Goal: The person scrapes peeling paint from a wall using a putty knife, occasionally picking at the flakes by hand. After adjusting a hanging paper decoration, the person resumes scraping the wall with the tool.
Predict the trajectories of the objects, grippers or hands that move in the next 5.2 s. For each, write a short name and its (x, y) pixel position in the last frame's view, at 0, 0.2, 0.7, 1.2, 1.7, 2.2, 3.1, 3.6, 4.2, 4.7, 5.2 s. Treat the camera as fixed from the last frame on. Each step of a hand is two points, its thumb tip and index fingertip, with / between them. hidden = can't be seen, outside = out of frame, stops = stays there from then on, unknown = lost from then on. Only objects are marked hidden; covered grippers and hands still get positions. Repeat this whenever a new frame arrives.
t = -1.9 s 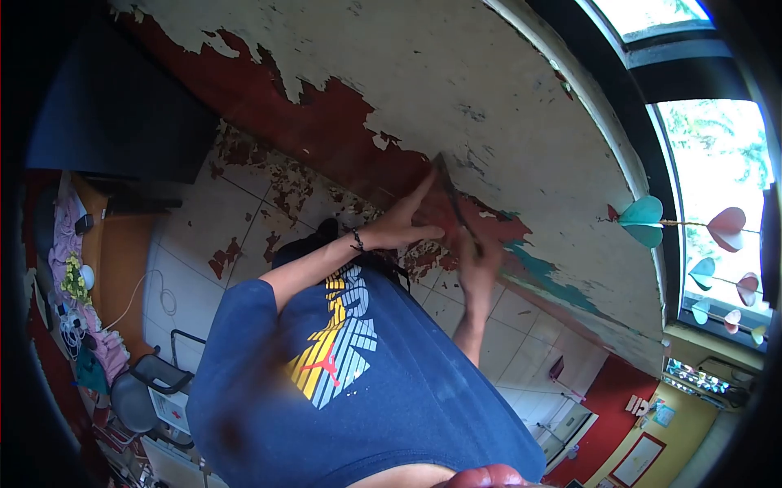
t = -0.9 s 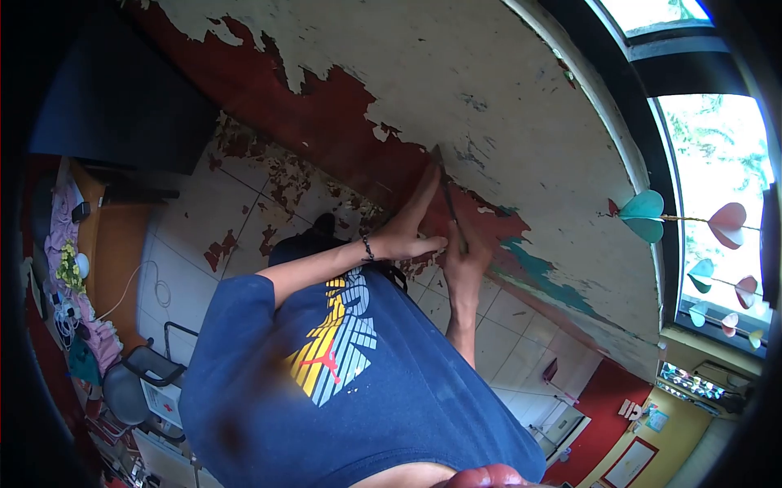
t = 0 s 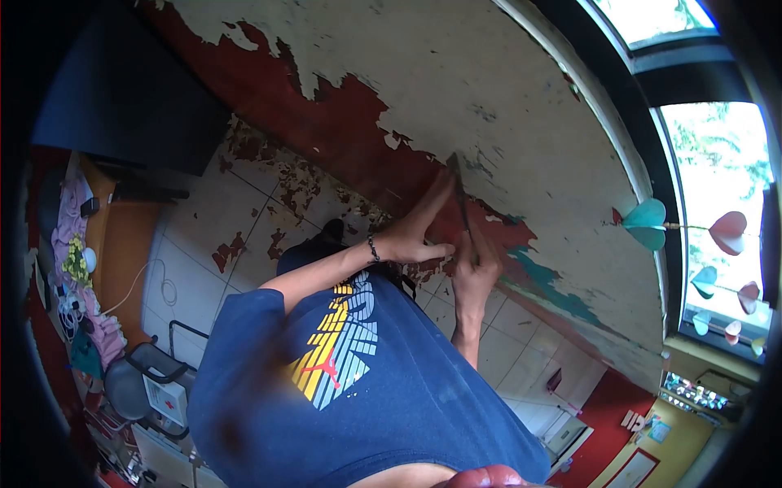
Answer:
metal putty knife: (462, 200) (458, 201) (467, 201) (460, 201) (451, 198) (453, 193) (463, 201) (458, 197) (458, 194) (458, 207) (503, 237)
right hand: (465, 236)/(471, 219) (462, 234)/(469, 218) (471, 235)/(477, 220) (466, 235)/(472, 216) (456, 229)/(460, 213) (461, 228)/(465, 209) (472, 237)/(477, 218) (465, 231)/(468, 212) (464, 227)/(469, 210) (460, 237)/(457, 222) (504, 267)/(503, 244)

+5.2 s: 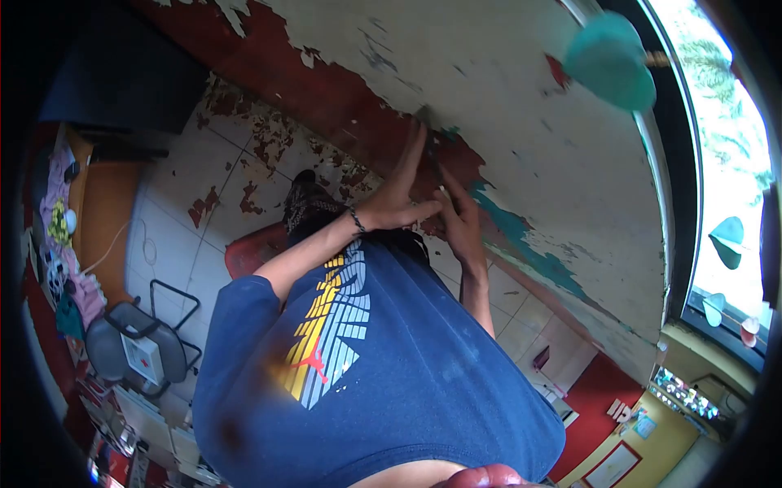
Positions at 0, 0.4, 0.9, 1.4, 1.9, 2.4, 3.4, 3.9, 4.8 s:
metal putty knife: (434, 156) (504, 219) (505, 217) (490, 199) (499, 214) (494, 208) (493, 206) (499, 209) (508, 211)
left hand: (440, 208)/(419, 127) (500, 261)/(501, 197) (504, 257)/(498, 190) (494, 246)/(485, 178) (495, 256)/(492, 188) (494, 255)/(485, 184) (501, 255)/(481, 182) (499, 254)/(489, 180) (508, 263)/(492, 186)
right hand: (438, 196)/(439, 169) (502, 240)/(501, 220) (505, 241)/(506, 220) (495, 228)/(493, 207) (501, 241)/(499, 221) (499, 233)/(498, 213) (497, 231)/(497, 211) (504, 236)/(500, 216) (514, 240)/(510, 220)

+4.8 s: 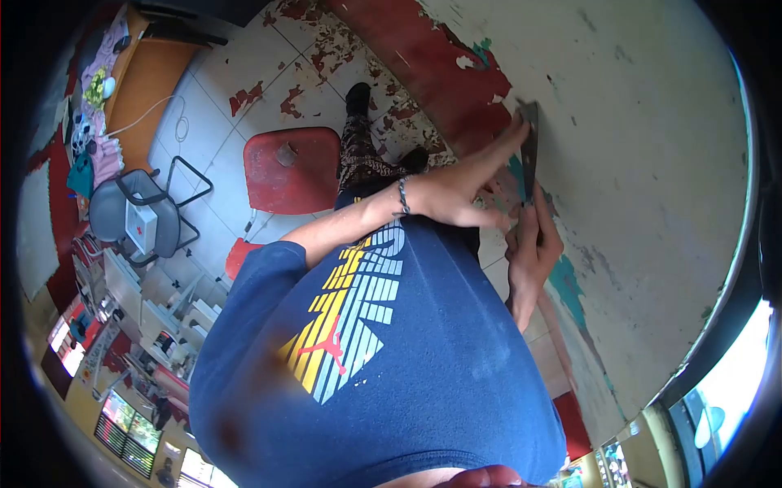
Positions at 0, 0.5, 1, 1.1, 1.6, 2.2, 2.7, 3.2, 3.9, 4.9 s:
metal putty knife: (529, 165) (505, 139) (514, 152) (502, 136) (514, 151) (510, 143) (528, 184) (505, 145) (508, 155) (510, 150)
left hand: (505, 228)/(518, 125) (498, 205)/(501, 105) (500, 214)/(508, 112) (495, 193)/(492, 97) (498, 210)/(511, 112) (498, 202)/(506, 105) (496, 235)/(527, 148) (495, 199)/(498, 107) (493, 211)/(506, 115) (499, 206)/(504, 109)
right hand: (526, 207)/(530, 181) (510, 183)/(515, 158) (513, 186)/(518, 162) (503, 184)/(508, 160) (509, 186)/(516, 163) (511, 182)/(516, 159) (519, 219)/(524, 196) (504, 184)/(512, 161) (501, 190)/(504, 170) (507, 190)/(512, 170)

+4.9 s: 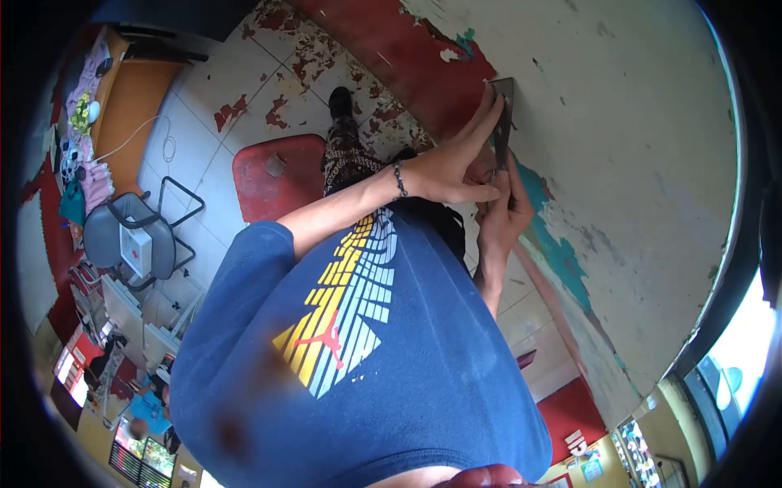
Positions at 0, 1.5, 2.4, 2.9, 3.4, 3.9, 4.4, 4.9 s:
left hand: (496, 193)/(493, 97) (494, 201)/(493, 105) (500, 192)/(489, 92) (503, 204)/(499, 103) (499, 193)/(488, 92) (495, 197)/(493, 93) (499, 194)/(497, 90) (514, 199)/(493, 86)

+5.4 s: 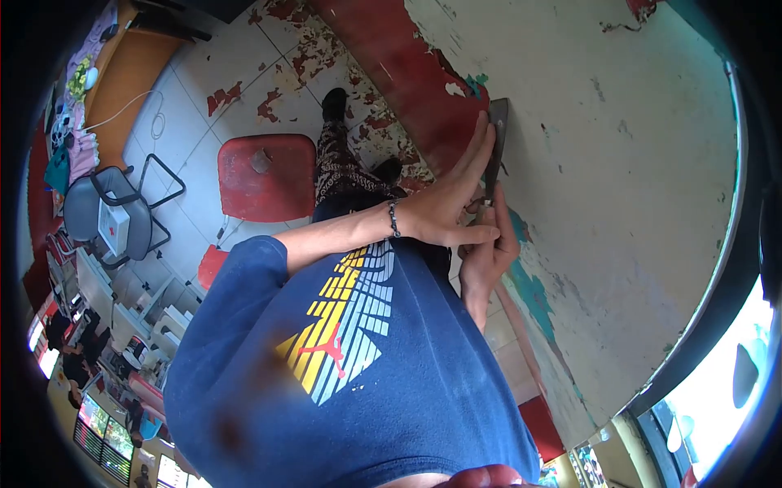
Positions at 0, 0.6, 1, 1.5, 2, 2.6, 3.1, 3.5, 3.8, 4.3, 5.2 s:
metal putty knife: (494, 163) (491, 157) (491, 157) (493, 159) (490, 157) (483, 138) (481, 140) (494, 163) (497, 160) (492, 157) (496, 182)
left hand: (496, 239)/(483, 126) (500, 238)/(482, 123) (490, 238)/(483, 123) (487, 243)/(486, 127) (485, 234)/(485, 124) (484, 203)/(472, 91) (476, 214)/(478, 100) (480, 226)/(487, 111) (485, 237)/(492, 118) (477, 228)/(485, 111) (478, 236)/(494, 143)
right hand: (488, 214)/(491, 189) (496, 211)/(506, 183) (483, 208)/(488, 182) (485, 215)/(492, 188) (486, 213)/(495, 184) (474, 192)/(481, 163) (475, 191)/(486, 162) (481, 211)/(490, 180) (485, 212)/(494, 183) (473, 208)/(480, 178) (487, 222)/(501, 194)

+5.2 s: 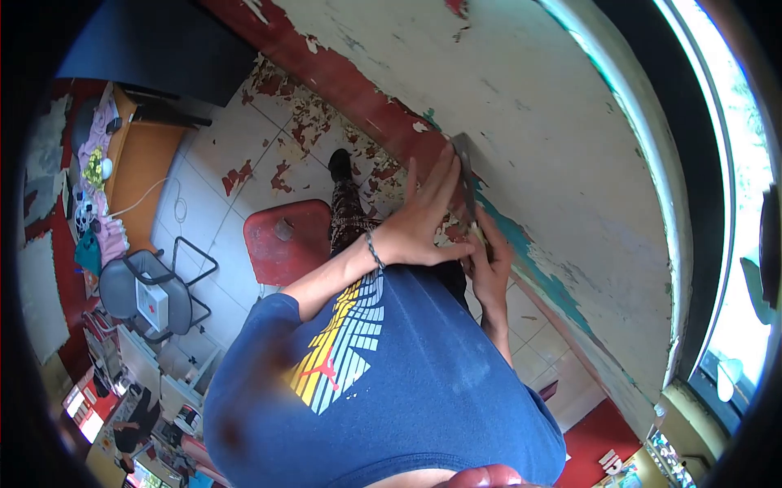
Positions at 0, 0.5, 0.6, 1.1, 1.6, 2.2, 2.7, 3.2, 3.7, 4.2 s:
metal putty knife: (469, 193) (464, 194) (469, 197) (450, 184) (450, 183) (466, 196) (493, 227) (494, 232) (480, 219) (503, 236)
left hand: (466, 245)/(453, 159) (456, 247)/(454, 156) (461, 257)/(465, 169) (454, 233)/(443, 153) (440, 234)/(437, 156) (464, 248)/(462, 165) (483, 274)/(483, 191) (495, 283)/(485, 206) (502, 263)/(473, 194) (506, 274)/(487, 204)
right hand: (474, 231)/(480, 202) (462, 236)/(467, 211) (469, 238)/(476, 213) (461, 222)/(468, 197) (456, 228)/(457, 204) (468, 233)/(468, 211) (496, 259)/(493, 238) (496, 263)/(495, 244) (496, 253)/(494, 232) (506, 260)/(502, 239)

